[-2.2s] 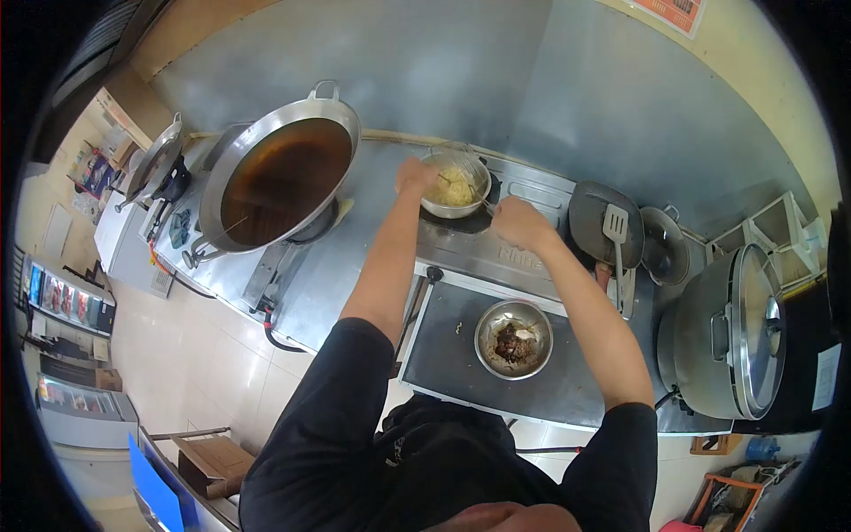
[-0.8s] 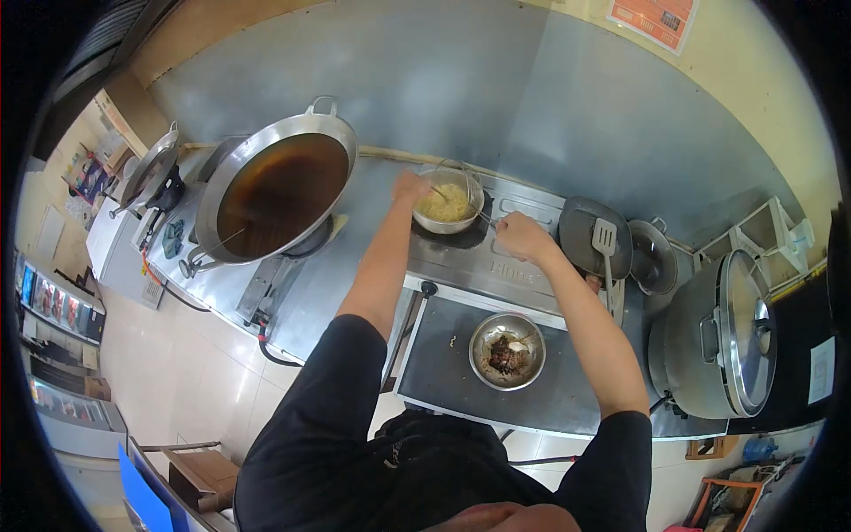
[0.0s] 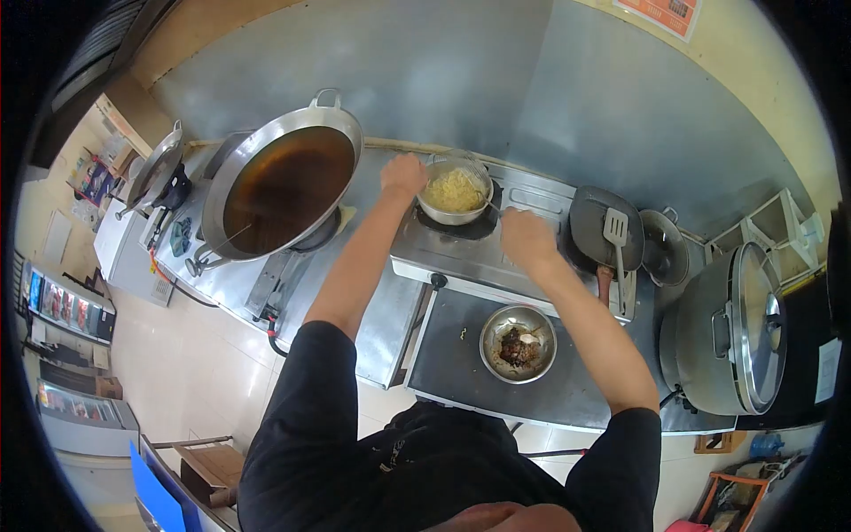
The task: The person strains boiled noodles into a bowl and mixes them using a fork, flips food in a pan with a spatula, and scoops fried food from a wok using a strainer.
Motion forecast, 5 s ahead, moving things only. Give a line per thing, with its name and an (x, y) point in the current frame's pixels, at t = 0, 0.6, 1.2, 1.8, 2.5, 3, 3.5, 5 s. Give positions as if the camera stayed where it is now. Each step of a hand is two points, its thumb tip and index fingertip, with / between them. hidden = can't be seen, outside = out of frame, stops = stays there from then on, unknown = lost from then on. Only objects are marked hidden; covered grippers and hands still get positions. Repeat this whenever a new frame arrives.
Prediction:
wire mesh strainer with long handle: (465, 189) (465, 189) (469, 187) (473, 182) (465, 183) (469, 180) (467, 159) (474, 145)
metal fork: (428, 165) (444, 188) (451, 180) (442, 162) (416, 152) (390, 176) (398, 194) (419, 174)
large clump of yellow noodles: (455, 192) (456, 193) (455, 192) (453, 174) (445, 175) (452, 170) (446, 152) (448, 137)
left hand: (422, 171)/(412, 169) (435, 181)/(427, 181) (440, 164)/(431, 165) (440, 158)/(429, 161) (403, 151)/(398, 153) (370, 177)/(373, 186) (381, 194)/(389, 204) (404, 176)/(406, 189)
right hand: (508, 229)/(513, 225) (505, 225)/(509, 228) (520, 229)/(503, 236) (498, 247)/(486, 245) (485, 248)/(480, 254) (489, 241)/(484, 256) (496, 222)/(494, 240) (509, 213)/(506, 234)

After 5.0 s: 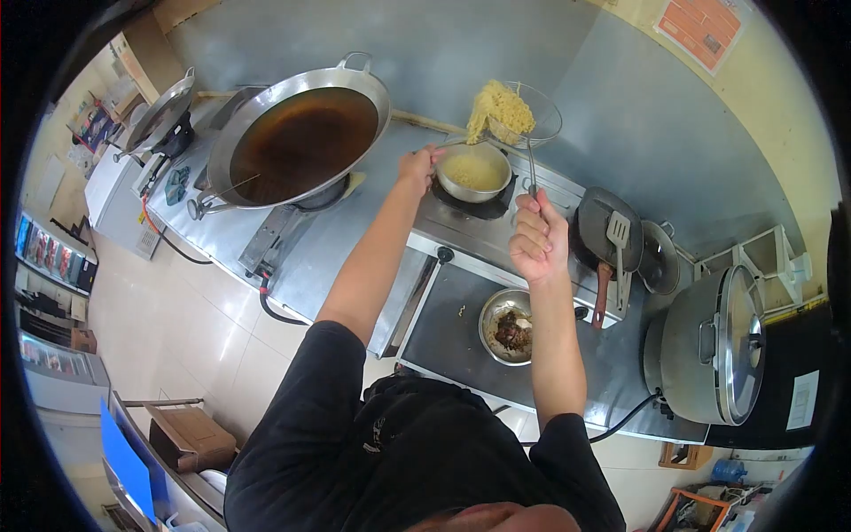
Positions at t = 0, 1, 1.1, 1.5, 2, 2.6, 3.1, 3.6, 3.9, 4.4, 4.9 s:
wire mesh strainer with long handle: (524, 122) (521, 106) (518, 107) (500, 103) (503, 47) (493, 75) (485, 96) (490, 102) (493, 102) (487, 109) (565, 143)
metal fork: (449, 145) (411, 216) (412, 243) (376, 297) (379, 300) (377, 300) (379, 301) (381, 301) (381, 300) (379, 301) (387, 298)
large clump of yellow noodles: (501, 110) (505, 91) (502, 93) (500, 94) (516, 45) (505, 68) (497, 87) (498, 91) (501, 91) (494, 100) (560, 125)
left hand: (433, 145)/(434, 158) (389, 228)/(402, 234) (385, 255)/(400, 260) (356, 305)/(369, 309) (358, 308)/(371, 313) (357, 307)/(370, 312) (358, 307)/(371, 313) stops
right hand: (544, 190)/(542, 208) (551, 179)/(547, 195) (547, 182)/(542, 198) (534, 174)/(528, 191) (554, 119)/(546, 134) unknown

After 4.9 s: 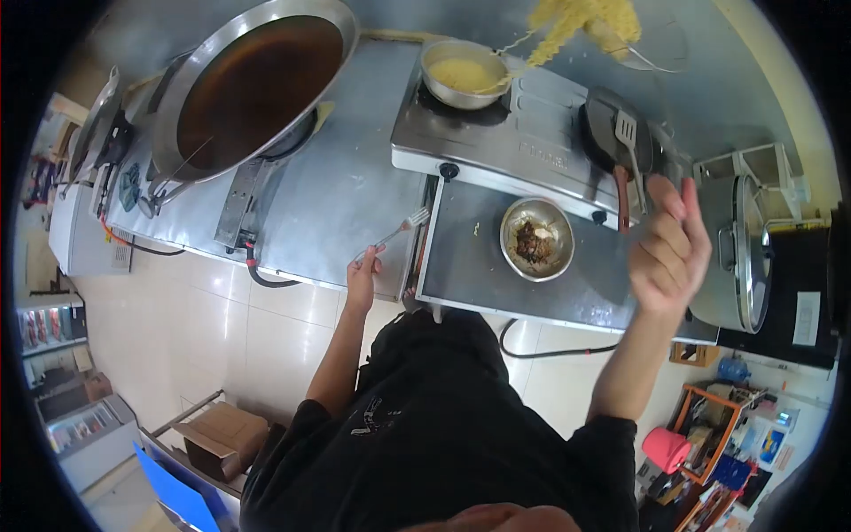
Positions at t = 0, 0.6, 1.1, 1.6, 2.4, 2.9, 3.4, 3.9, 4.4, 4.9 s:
wire mesh strainer with long handle: (641, 43) (601, 247) (544, 253) (534, 257) (501, 58) (462, 63) (453, 54) (449, 61) (467, 75) (475, 68)
metal fork: (395, 234) (417, 229) (438, 217) (433, 210) (386, 224) (388, 226) stops
large clump of yellow noodles: (585, 20) (581, 231) (536, 243) (527, 241) stops
small clump of yellow noodles: hidden hidden hidden hidden (465, 79) (465, 79) (465, 79) (454, 74) (443, 65) (448, 54)
left hand: (371, 248)/(384, 249) (390, 238)/(401, 242) (410, 226)/(419, 231) (405, 220)/(415, 224) (369, 238)/(381, 240) stops
right hand: (689, 183)/(684, 212) (592, 343)/(582, 360) (542, 343)/(545, 349) (534, 349)/(539, 349) (595, 146)/(593, 121) (544, 110)/(538, 90) (536, 59)/(545, 63) (539, 52)/(543, 72) (551, 125)/(536, 135) (551, 138)/(533, 147)

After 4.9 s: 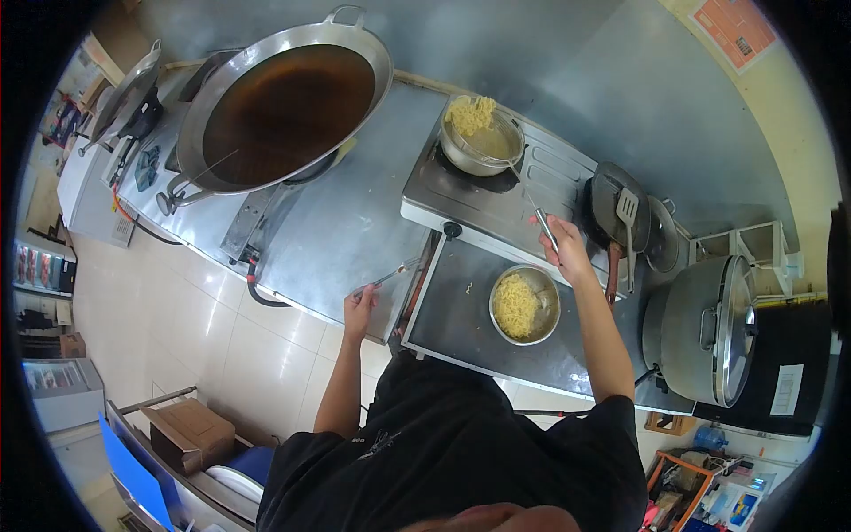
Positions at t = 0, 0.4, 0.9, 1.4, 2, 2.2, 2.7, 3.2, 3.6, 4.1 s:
wire mesh strainer with long handle: (493, 140) (513, 115) (521, 110) (506, 113) (499, 115) (489, 136) (487, 126) (523, 141) (572, 299) (546, 320)
metal fork: (386, 278) (387, 277) (385, 278) (385, 278) (388, 280) (388, 281) (386, 282) (365, 289) (386, 280) (453, 271)
small clump of yellow noodles: (471, 114) (489, 83) (505, 72) (496, 81) (498, 87) (493, 115) (495, 102) (518, 111) (572, 264) (540, 304)
left hand: (371, 285)/(380, 287) (370, 286)/(380, 288) (371, 288)/(380, 289) (369, 287)/(379, 288) (368, 288)/(378, 292) (368, 288)/(378, 292) (367, 290)/(377, 293) (346, 300)/(358, 299) (355, 291)/(371, 295) (426, 273)/(433, 276)
right hand: (551, 217)/(534, 223) (574, 211)/(553, 214) (575, 211)/(554, 212) (565, 211)/(543, 213) (550, 224)/(531, 224) (539, 231)/(523, 231) (531, 228)/(514, 227) (560, 264)/(543, 258) (581, 412)/(578, 402) (540, 415)/(550, 403)

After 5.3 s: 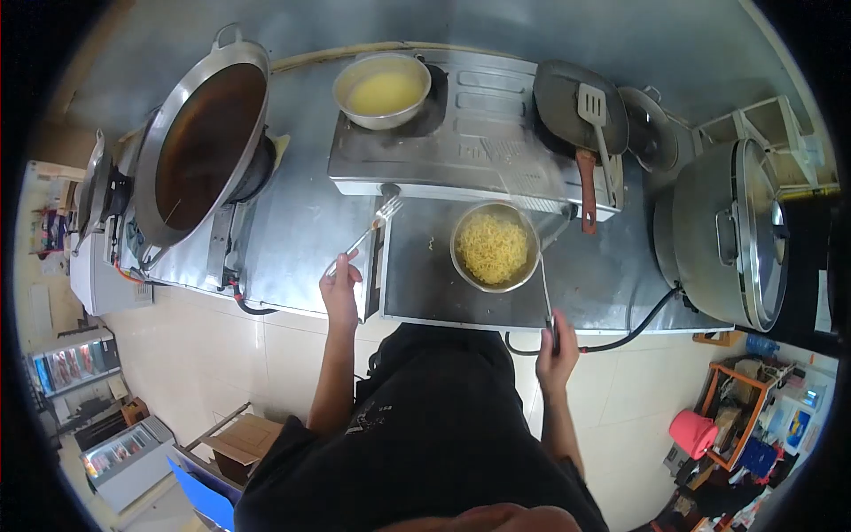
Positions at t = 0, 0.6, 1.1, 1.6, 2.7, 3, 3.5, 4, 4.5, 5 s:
wire mesh strainer with long handle: (535, 199) (388, 90) (387, 88) (397, 82) stops
metal fork: (366, 233) (325, 306) (326, 290) (314, 287) (444, 276) (510, 277) (535, 257) (523, 266) (524, 254) (509, 294)
left hand: (342, 256)/(357, 254) (315, 337)/(327, 326) (314, 322)/(328, 311) (303, 318)/(315, 307) (415, 289)/(432, 291) (474, 309)/(478, 310) (462, 271)/(459, 267) (458, 277)/(453, 276) (455, 279)/(452, 279) (461, 275)/(459, 274)
right hand: (548, 330)/(556, 311) (474, 107)/(468, 117) (464, 130)/(462, 118) (471, 131)/(465, 113) (454, 307)/(446, 294) (502, 292)/(487, 295) (541, 260)/(539, 251) (534, 256)/(528, 258) (537, 249)/(532, 248) (521, 318)/(510, 307)

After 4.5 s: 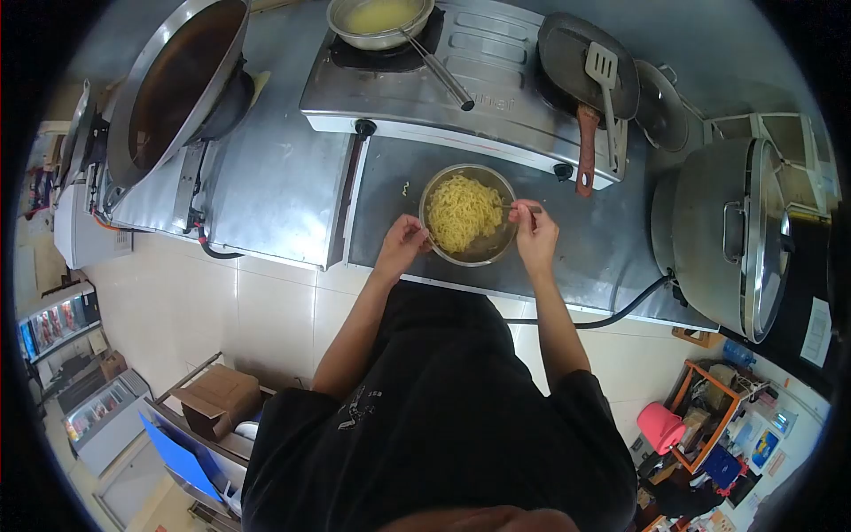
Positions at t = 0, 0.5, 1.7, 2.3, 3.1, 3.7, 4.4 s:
metal fork: (507, 207) (485, 252) (471, 232) (514, 232) (505, 229) stops
steel mixing bowl: (469, 214) (476, 208) (472, 226) (463, 231) stops
slotted spatula: (604, 80) (604, 80) (604, 80) (604, 80) (615, 67) (616, 80) (615, 103)
left hand: (426, 229)/(422, 229) (433, 225)/(431, 224) (431, 242)/(430, 237) (416, 237)/(416, 232) (564, 189)/(562, 186) (594, 168)/(596, 175) (585, 182)/(588, 189)
right hand: (522, 205)/(516, 204) (496, 281)/(484, 267) (496, 235)/(490, 233) (536, 238)/(538, 231) (651, 120)/(652, 104) (673, 117)/(668, 105) (650, 169)/(647, 145)

